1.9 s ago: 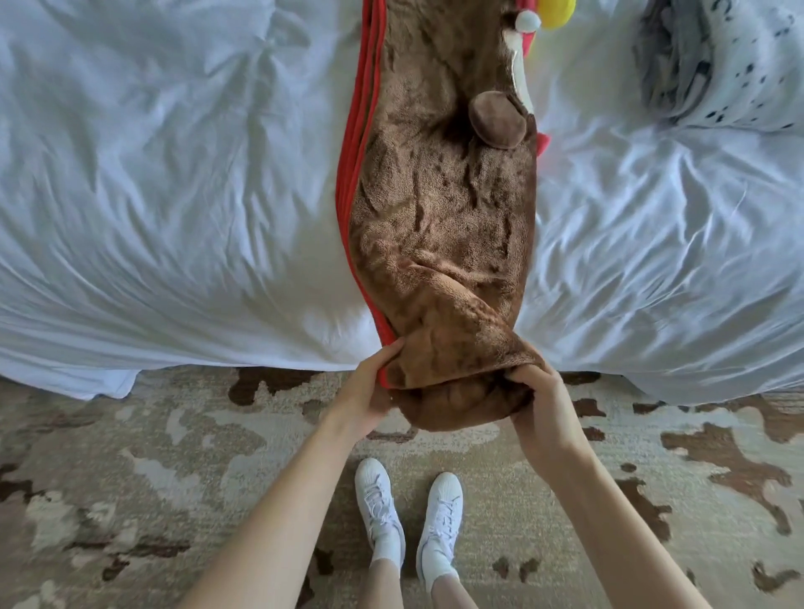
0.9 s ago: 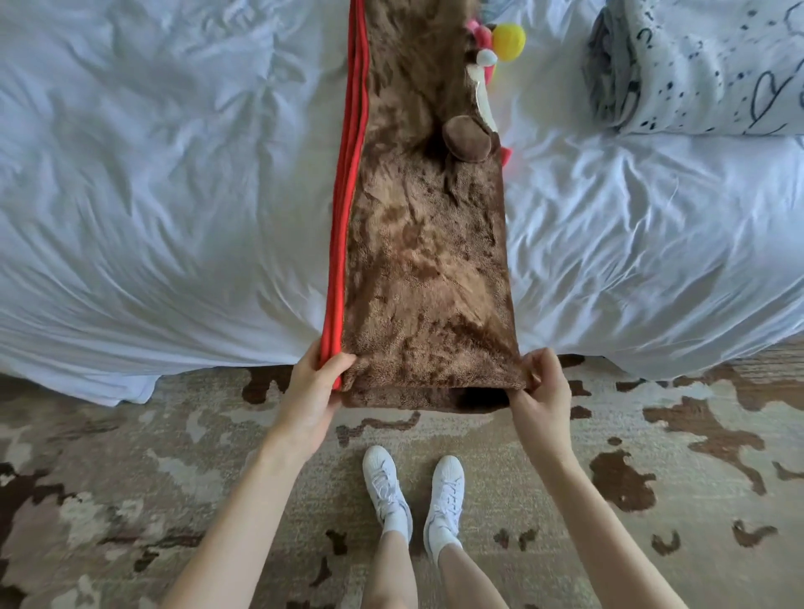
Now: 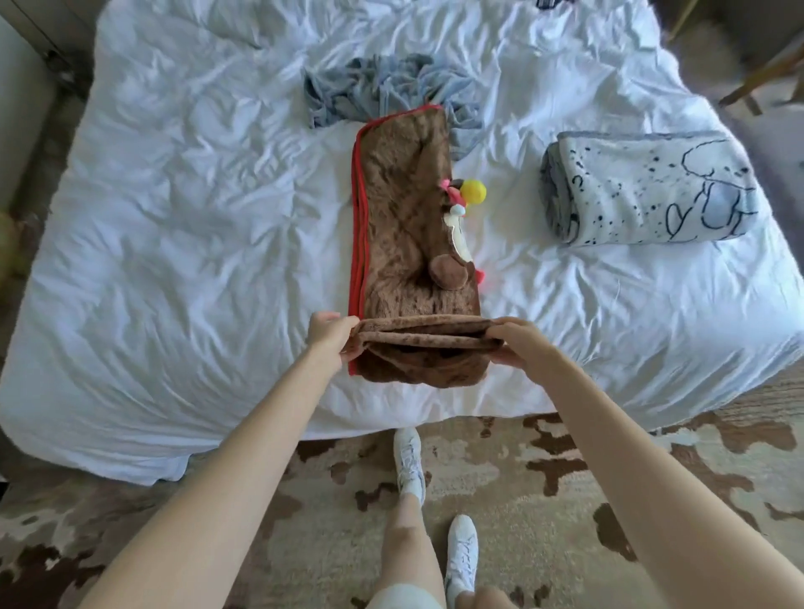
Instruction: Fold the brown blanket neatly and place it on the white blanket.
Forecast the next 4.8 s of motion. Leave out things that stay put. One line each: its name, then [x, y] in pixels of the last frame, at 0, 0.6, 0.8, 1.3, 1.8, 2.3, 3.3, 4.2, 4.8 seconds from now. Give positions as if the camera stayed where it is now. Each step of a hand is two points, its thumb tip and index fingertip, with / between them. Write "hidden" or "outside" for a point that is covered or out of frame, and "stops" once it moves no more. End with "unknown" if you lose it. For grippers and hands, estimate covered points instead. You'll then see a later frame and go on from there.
brown plush blanket with red trim: [408, 257] [409, 231] [410, 220] [410, 220] [410, 214] [409, 206] [397, 134] [399, 141] [405, 165]
left hand: [357, 326]/[355, 320] [383, 261]/[375, 258] [376, 224]/[371, 224] [362, 258]/[359, 268] [408, 323]/[398, 290] [387, 305]/[394, 283] [360, 97]/[338, 105] [406, 110]/[390, 116] [395, 133]/[390, 160]
right hand: [487, 337]/[480, 332] [447, 255]/[458, 259] [459, 218]/[468, 230] [473, 233]/[473, 248] [459, 304]/[450, 288] [456, 297]/[452, 283] [433, 72]/[444, 88] [448, 127]/[463, 150] [460, 153]/[459, 167]

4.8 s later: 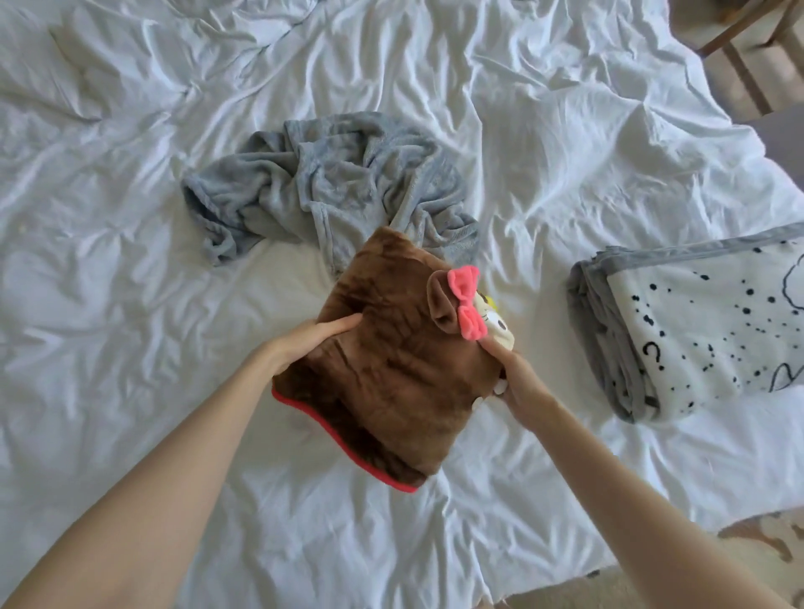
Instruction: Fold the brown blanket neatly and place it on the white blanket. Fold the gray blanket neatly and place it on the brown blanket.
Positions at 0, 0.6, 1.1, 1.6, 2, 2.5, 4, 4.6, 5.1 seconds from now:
brown plush blanket with red trim: [392, 362] [441, 378] [440, 374] [442, 377] [442, 372] [467, 362] [784, 309] [756, 290] [756, 290]
left hand: [366, 320]/[362, 338] [382, 367]/[344, 329] [417, 345]/[412, 308] [385, 343]/[364, 309] [370, 363]/[374, 369] [418, 359]/[426, 362] outside/[793, 203] [676, 231]/[655, 234] [418, 286]/[413, 292]
right hand: [476, 338]/[471, 340] [511, 340]/[538, 306] [455, 348]/[473, 308] [480, 356]/[507, 311] [497, 363]/[517, 366] [545, 353]/[548, 343] outside outside [512, 263]/[503, 243]

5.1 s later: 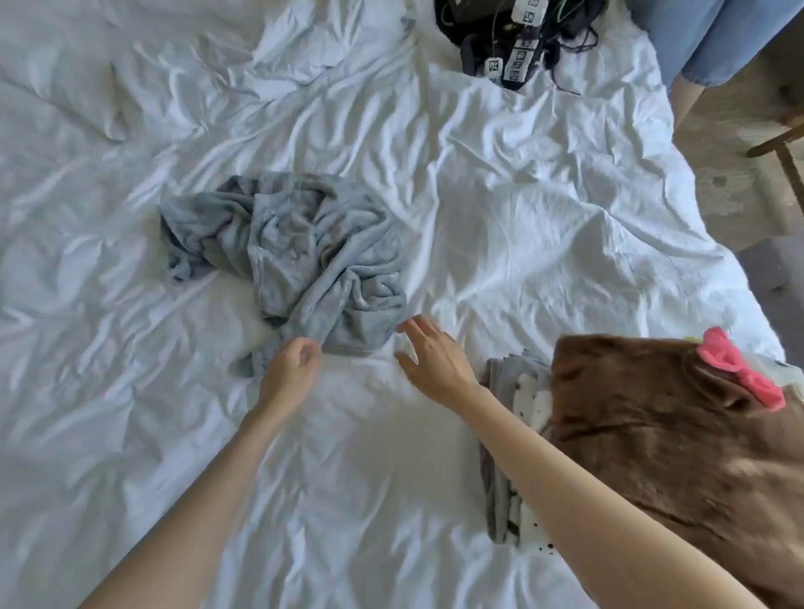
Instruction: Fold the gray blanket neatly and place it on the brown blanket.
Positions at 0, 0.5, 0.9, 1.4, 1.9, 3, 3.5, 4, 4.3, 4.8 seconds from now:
gray fleece blanket: [301, 257] [300, 252] [302, 256] [294, 248] [332, 309] [320, 340] [300, 308] [233, 76] outside [352, 416]
left hand: [316, 350]/[315, 352] [313, 356]/[309, 334] [351, 359]/[346, 345] [300, 260]/[304, 254] [164, 223]/[178, 231] [40, 180]/[84, 224] outside unknown
right hand: [397, 351]/[399, 328] [371, 336]/[368, 325] [391, 341]/[405, 350] [442, 208]/[435, 251] [510, 279]/[504, 268] [327, 368]/[381, 306] [513, 308]/[506, 325] unknown

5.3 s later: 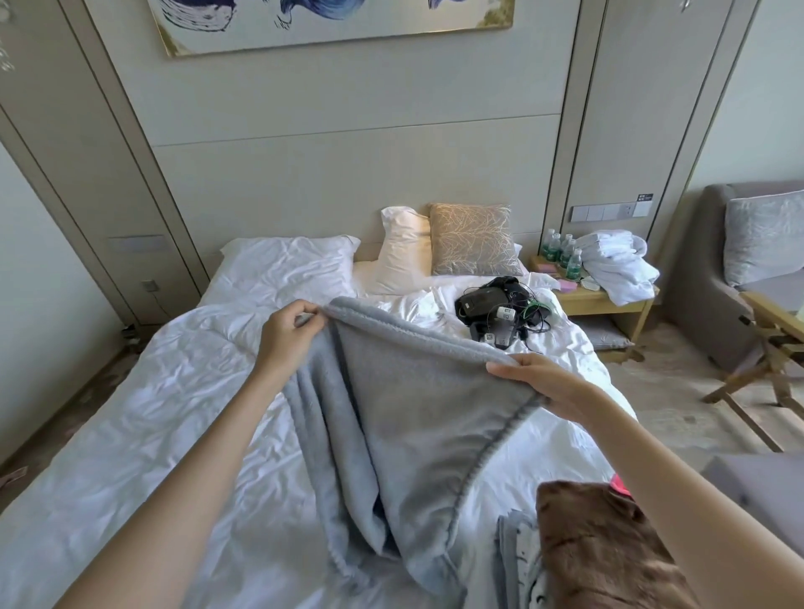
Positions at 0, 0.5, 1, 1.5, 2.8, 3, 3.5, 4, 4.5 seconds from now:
gray fleece blanket: [402, 427] [402, 456] [418, 449] [418, 449] [391, 407] [392, 410] [407, 397] [413, 434] [417, 449]
left hand: [321, 317]/[322, 320] [402, 349]/[400, 330] [388, 347]/[381, 354] [407, 339]/[412, 353] [310, 279]/[310, 296] [288, 292]/[292, 304] [259, 286]/[263, 298] [294, 323]/[295, 337] [413, 338]/[406, 346]
right hand: [484, 372]/[487, 381] [407, 379]/[402, 360] [437, 357]/[441, 345] [439, 352]/[427, 343] [471, 402]/[490, 404] [483, 386]/[502, 396] [507, 290]/[490, 306] [484, 347]/[496, 346] [442, 332]/[428, 323]

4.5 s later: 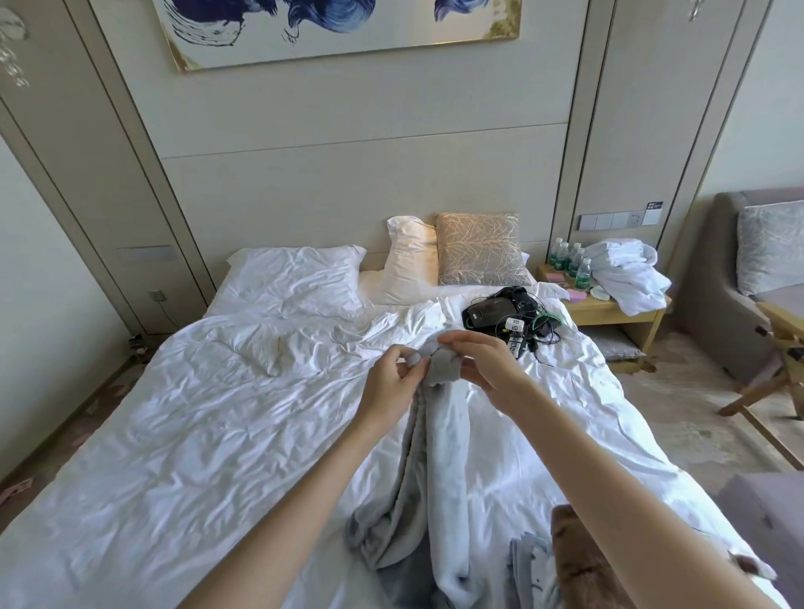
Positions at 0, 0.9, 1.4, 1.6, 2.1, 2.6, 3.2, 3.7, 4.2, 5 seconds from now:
gray fleece blanket: [430, 477] [431, 471] [411, 482] [397, 463] [388, 457] [372, 397] [375, 379] [392, 542] outside outside
left hand: [424, 359]/[416, 367] [418, 355]/[415, 357] [348, 344]/[348, 340] [305, 313]/[308, 308] [246, 219]/[260, 231] [300, 240]/[305, 241] [309, 386]/[320, 380] outside outside outside
right hand: [454, 352]/[440, 343] [435, 364]/[473, 367] [469, 374]/[479, 358] [460, 345]/[483, 350] [464, 202]/[433, 216] [415, 240]/[431, 234] [438, 401]/[452, 392] outside outside outside

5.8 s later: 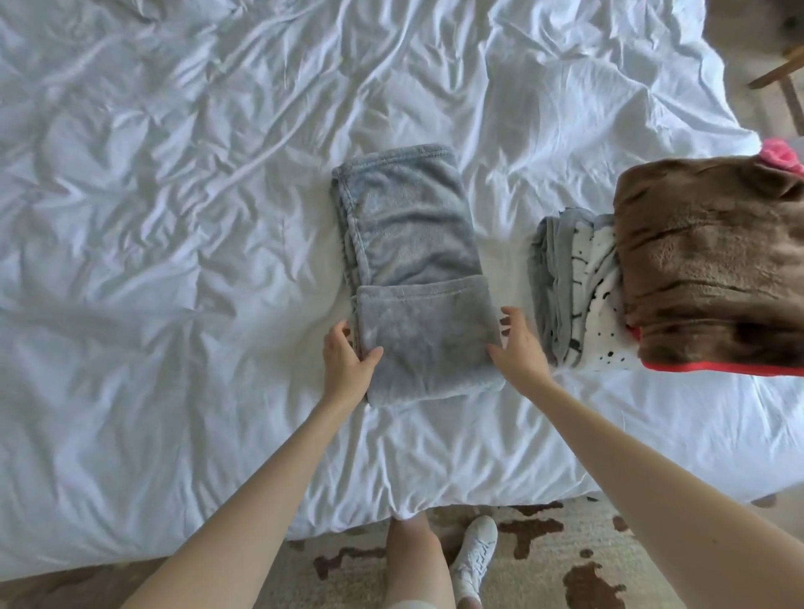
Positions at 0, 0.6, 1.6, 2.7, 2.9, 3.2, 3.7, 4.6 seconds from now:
gray fleece blanket: [415, 276] [412, 266] [404, 207] [416, 216] [442, 216] [449, 223] [603, 139] outside
left hand: [378, 351]/[353, 329] [393, 377]/[404, 344] [353, 183]/[335, 173] [414, 169]/[397, 186] [417, 190]/[414, 210] [421, 210]/[409, 220] [556, 104]/[530, 116] outside
right hand: [493, 346]/[499, 314] [484, 363]/[473, 350] [447, 190]/[456, 190] [464, 221]/[465, 229] [503, 184]/[502, 202] [471, 224]/[483, 230] [659, 128]/[676, 131] outside

